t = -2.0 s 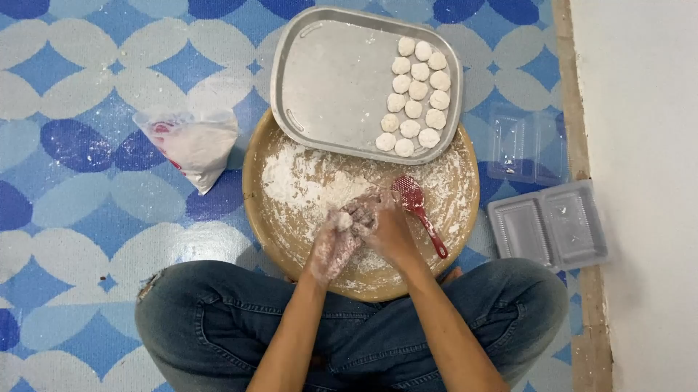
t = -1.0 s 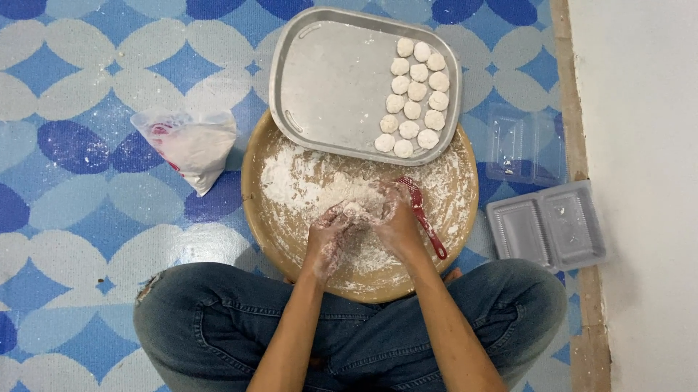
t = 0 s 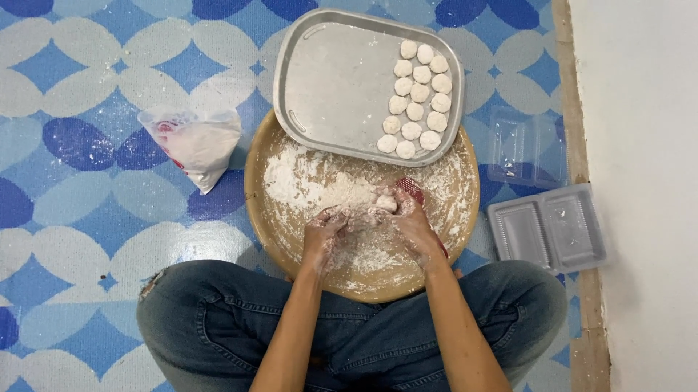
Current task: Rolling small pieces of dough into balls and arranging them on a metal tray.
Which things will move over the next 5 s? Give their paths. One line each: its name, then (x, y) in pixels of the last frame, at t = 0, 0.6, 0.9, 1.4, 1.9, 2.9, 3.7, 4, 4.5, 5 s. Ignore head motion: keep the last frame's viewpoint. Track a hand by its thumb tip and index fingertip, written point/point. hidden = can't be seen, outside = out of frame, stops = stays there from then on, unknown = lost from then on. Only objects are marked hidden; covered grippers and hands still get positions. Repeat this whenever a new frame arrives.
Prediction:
small white dough ball: (385, 203) (373, 209) (358, 217) (357, 210) (357, 211) (358, 214) (342, 218) (346, 227) (358, 202) hidden
left hand: (347, 222)/(339, 219) (346, 229)/(336, 221) (352, 225)/(348, 222) (342, 219)/(345, 212) (368, 224)/(356, 213) (334, 210)/(342, 199) (330, 205)/(337, 203) (354, 235)/(349, 226) (319, 208)/(337, 200) (307, 216)/(309, 222)
right hand: (384, 223)/(395, 198) (374, 230)/(377, 206) (367, 230)/(364, 223) (368, 220)/(373, 219) (363, 229)/(360, 223) (366, 229)/(367, 212) (371, 223)/(370, 211) (374, 220)/(375, 206) (367, 221)/(372, 204) (320, 175)/(321, 165)

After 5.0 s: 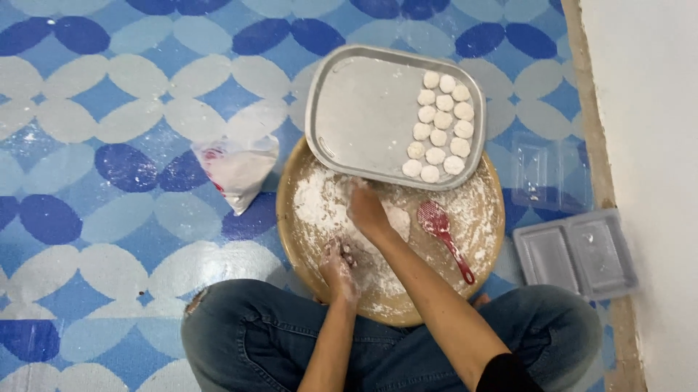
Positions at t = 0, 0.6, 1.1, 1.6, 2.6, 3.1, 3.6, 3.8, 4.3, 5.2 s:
small white dough ball: hidden hidden hidden hidden hidden (367, 252) (379, 229) (379, 237) (366, 238) (383, 237)
left hand: (334, 240)/(337, 246) (334, 238)/(338, 248) (309, 245)/(333, 245) (302, 248)/(310, 251) (352, 240)/(359, 232) (365, 230)/(375, 220) (372, 243)/(365, 230) (377, 239)/(366, 230) (358, 238)/(355, 230) (383, 246)/(375, 239)
right hand: (347, 200)/(348, 191) (345, 195)/(345, 192) (337, 212)/(339, 215) (344, 232)/(345, 235) (357, 281)/(357, 246) (370, 280)/(370, 247) (392, 253)/(412, 209) (395, 252)/(399, 226) (375, 255)/(369, 229) (388, 241)/(388, 223)

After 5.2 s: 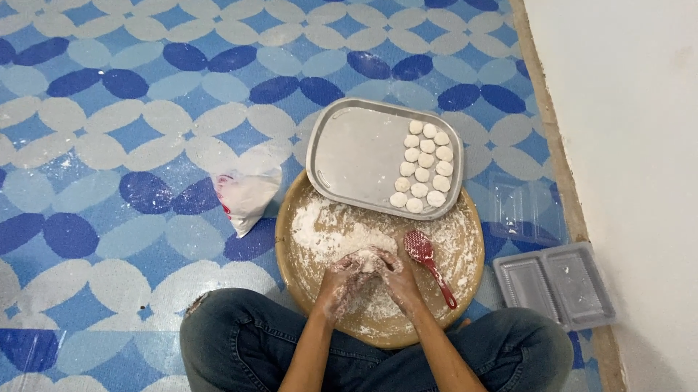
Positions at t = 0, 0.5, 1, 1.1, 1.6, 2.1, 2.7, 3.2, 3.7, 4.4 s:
small white dough ball: (368, 261) (357, 263) (362, 267) (362, 262) (361, 263) (353, 265) (360, 262) (360, 268) (369, 265) (347, 265)
left hand: (367, 269)/(362, 266) (357, 280)/(351, 266) (357, 275)/(350, 265) (360, 267)/(352, 266) (353, 266)/(347, 269) (333, 264)/(344, 268) (362, 269)/(353, 275) (363, 278)/(351, 273) (364, 276)/(351, 266) (352, 274)/(335, 268)
right hand: (371, 262)/(372, 248) (359, 282)/(362, 266) (355, 285)/(368, 256) (366, 281)/(397, 235) (371, 273)/(368, 263) (393, 269)/(396, 257) (370, 276)/(370, 261) (373, 294)/(365, 266) (355, 280)/(367, 255) (376, 276)/(381, 263)

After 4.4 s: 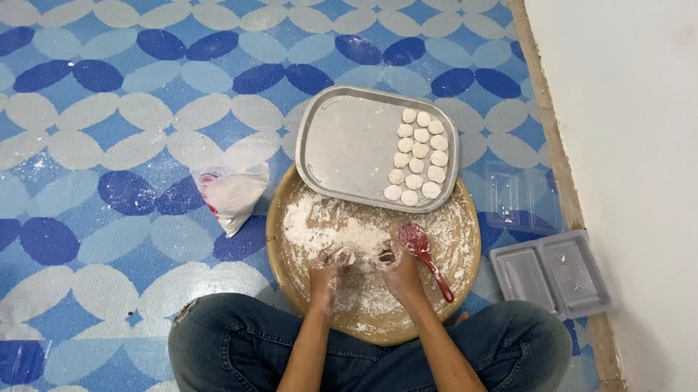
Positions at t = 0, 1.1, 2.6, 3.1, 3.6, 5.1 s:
small white dough ball: (342, 257) (348, 263) (352, 259) (351, 262) (358, 267) (360, 260)
left hand: (347, 267)/(330, 261) (345, 271)/(345, 272) (353, 270)/(341, 267) (355, 269)/(343, 266) (354, 275)/(345, 273) (354, 267)/(336, 268)
right hand: (372, 270)/(376, 256) (382, 268)/(383, 248) (377, 272)/(395, 228) (382, 276)/(385, 249) (371, 285)/(370, 255) (354, 273)/(395, 230)

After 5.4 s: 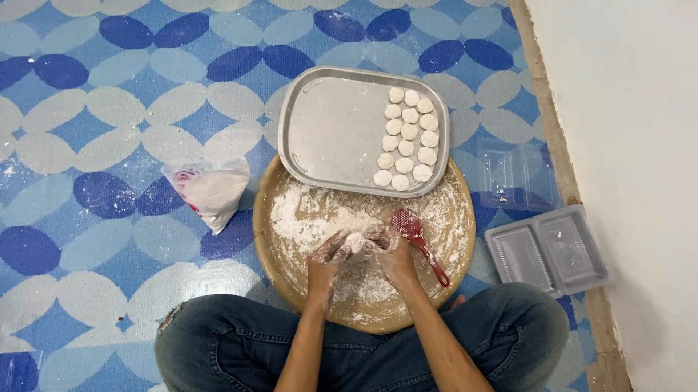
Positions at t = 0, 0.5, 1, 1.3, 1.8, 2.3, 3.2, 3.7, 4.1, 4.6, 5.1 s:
left hand: (351, 252)/(334, 250) (353, 256)/(340, 252) (343, 258)/(333, 254) (362, 260)/(353, 247) (353, 246)/(338, 248) (355, 261)/(345, 253) (347, 257)/(337, 253) (343, 255)/(317, 253) (348, 261)/(340, 251) (364, 249)/(343, 252) (368, 253)/(342, 228)
right hand: (373, 252)/(377, 239) (368, 249)/(376, 234) (363, 263)/(369, 235) (380, 244)/(387, 232) (373, 250)/(379, 236) (379, 245)/(386, 233) (368, 259)/(376, 240) (384, 257)/(387, 244) (374, 250)/(382, 237) (361, 262)/(370, 238) (380, 242)/(387, 232)

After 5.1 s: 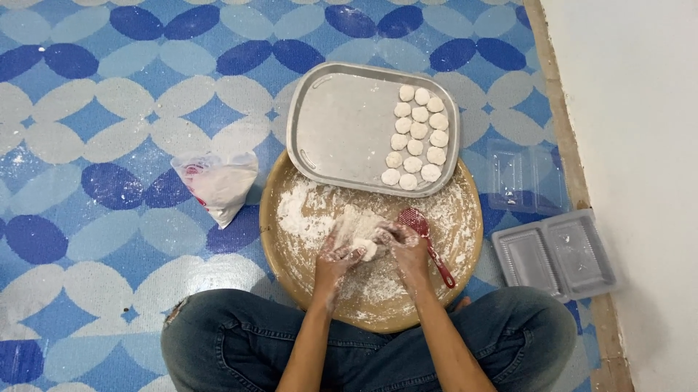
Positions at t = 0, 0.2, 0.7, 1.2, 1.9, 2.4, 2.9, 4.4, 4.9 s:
small white dough ball: (365, 249) (350, 242) (348, 257) (352, 248) (357, 232) (342, 236) (354, 238) (347, 239) (348, 241)
left hand: (372, 251)/(346, 226) (360, 255)/(346, 255) (370, 245)/(352, 257) (311, 226)/(326, 252) (350, 224)/(362, 193) (333, 225)/(333, 195) (345, 227)/(355, 221) (313, 242)/(339, 230) (302, 250)/(331, 237)
right hand: (384, 240)/(390, 231) (395, 243)/(400, 236) (390, 242)/(393, 234) (393, 223)/(395, 216) (369, 242)/(371, 231) (374, 244)/(377, 231) (383, 247)/(387, 238) (360, 275)/(353, 241) (357, 278)/(355, 230)

